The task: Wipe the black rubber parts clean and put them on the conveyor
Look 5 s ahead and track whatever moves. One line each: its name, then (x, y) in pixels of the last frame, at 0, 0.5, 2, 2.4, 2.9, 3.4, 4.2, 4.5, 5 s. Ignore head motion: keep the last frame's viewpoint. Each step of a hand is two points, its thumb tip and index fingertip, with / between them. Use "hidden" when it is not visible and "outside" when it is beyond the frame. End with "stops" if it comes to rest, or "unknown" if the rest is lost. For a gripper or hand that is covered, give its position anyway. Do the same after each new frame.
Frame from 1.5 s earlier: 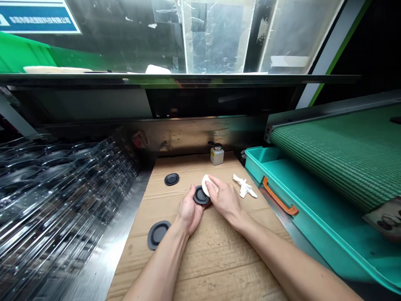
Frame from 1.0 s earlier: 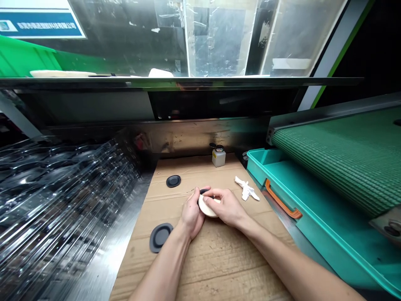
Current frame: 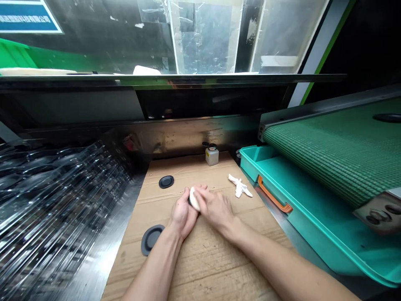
white round wiping pad: (194, 199) (195, 198) (211, 204) (218, 187) (205, 185) (212, 186) (211, 182) stops
black oval rubber part: (192, 200) (193, 198) (199, 199) (201, 198) (199, 195) (198, 198) (214, 202) stops
left hand: (191, 187)/(202, 184) (191, 187)/(201, 183) (195, 190)/(201, 187) (195, 189)/(202, 186) (194, 189)/(201, 185) (192, 189)/(199, 184) (227, 212)/(203, 179) stops
right hand: (199, 191)/(198, 183) (200, 190)/(198, 183) (203, 200)/(203, 201) (216, 181)/(216, 184) (208, 185)/(206, 179) (214, 183)/(213, 181) stops

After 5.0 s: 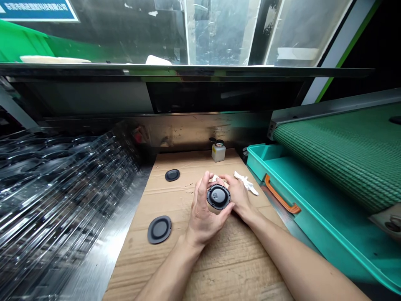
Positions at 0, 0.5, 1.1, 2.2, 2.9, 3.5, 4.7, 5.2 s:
white round wiping pad: (217, 179) (209, 184) (210, 185) (204, 194) (218, 182) (217, 182) (215, 182) (216, 173)
black oval rubber part: (218, 196) (200, 191) (203, 192) (201, 194) (173, 171) (176, 172) (168, 178) (168, 178)
left hand: (232, 208)/(207, 173) (192, 182)/(202, 180) (196, 183)/(204, 181) (198, 184)/(204, 182) (178, 169)/(172, 163) (183, 178)/(178, 164) unknown
right hand: (219, 179)/(218, 179) (212, 183)/(212, 174) (210, 185)/(208, 178) (212, 185)/(209, 182) (221, 177)/(219, 181) (221, 177)/(219, 182) (220, 178)/(219, 182) (216, 175)/(216, 178)

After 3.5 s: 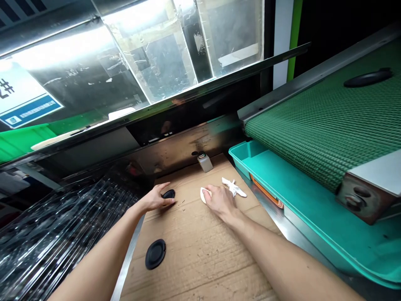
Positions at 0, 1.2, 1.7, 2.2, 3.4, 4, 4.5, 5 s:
white round wiping pad: (204, 195) (201, 195) (202, 186) (204, 186) (186, 209) (186, 213) (190, 204) (189, 214)
black oval rubber part: (168, 195) (160, 203) stops
black oval rubber part: (368, 79) (368, 79) (368, 79) (350, 64) (186, 208) (192, 204) stops
right hand: (206, 190)/(208, 194) (204, 191)/(207, 194) (200, 188)/(204, 190) (204, 193)/(205, 193) (183, 215)/(184, 204) (185, 213)/(184, 204) (190, 207)/(190, 202) (190, 214)/(193, 220)

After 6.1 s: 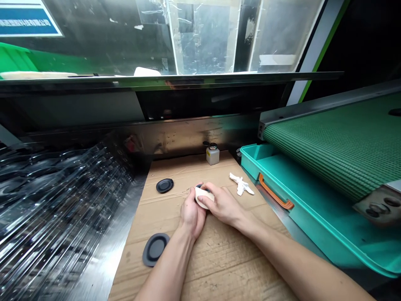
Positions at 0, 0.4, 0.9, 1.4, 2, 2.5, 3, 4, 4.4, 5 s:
white round wiping pad: (203, 197) (208, 187) (203, 196) (202, 190) (216, 184) (215, 185) (207, 194) (203, 197) (217, 183) (218, 182)
black oval rubber part: (200, 191) (202, 193) (199, 195) (199, 196) (198, 193) (198, 195) (197, 196) (199, 197) (200, 194) (228, 201)
left hand: (195, 188)/(202, 182) (195, 188)/(202, 181) (195, 188)/(201, 182) (195, 189)/(203, 182) (191, 190)/(197, 183) (191, 189)/(197, 183) (191, 188)/(196, 184) (195, 188)/(199, 184) (193, 187)/(200, 184) (237, 214)/(218, 183)
right hand: (204, 195)/(202, 188) (206, 189)/(208, 187) (205, 189)/(208, 185) (204, 189)/(204, 182) (217, 180)/(217, 176) (217, 181)/(216, 176) (210, 189)/(206, 185) (208, 187)/(205, 182) (219, 180)/(217, 177) (218, 182)/(216, 179)

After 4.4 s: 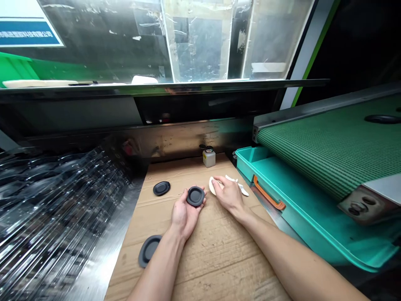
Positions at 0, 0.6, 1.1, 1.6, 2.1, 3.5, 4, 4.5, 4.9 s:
white round wiping pad: (213, 186) (214, 184) (213, 185) (212, 190) (214, 189) hidden hidden (214, 182) (198, 199)
black oval rubber part: (195, 196) (222, 203) (213, 203) (202, 218) (153, 251) hidden hidden hidden (157, 240)
black oval rubber part: (383, 119) (383, 119) (383, 119) hidden hidden outside outside (207, 188) (195, 192)
left hand: (189, 189)/(196, 187) (231, 215)/(212, 186) (221, 207)/(211, 186) (208, 227)/(208, 207) (157, 266)/(164, 226) outside/(393, 106) (400, 93)/(378, 80) (206, 181)/(206, 180) (190, 188)/(198, 183)

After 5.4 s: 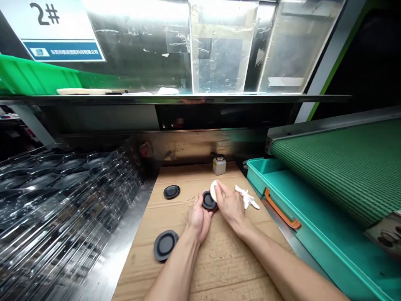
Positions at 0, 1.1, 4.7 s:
white round wiping pad: (214, 190) (220, 210) (221, 205)
black oval rubber part: (209, 200) (211, 202) (201, 198)
left hand: (202, 194)/(209, 190) (206, 195)/(212, 193) (189, 195)/(196, 190)
right hand: (214, 194)/(214, 187) (217, 204)/(213, 205) (210, 188)/(209, 194)

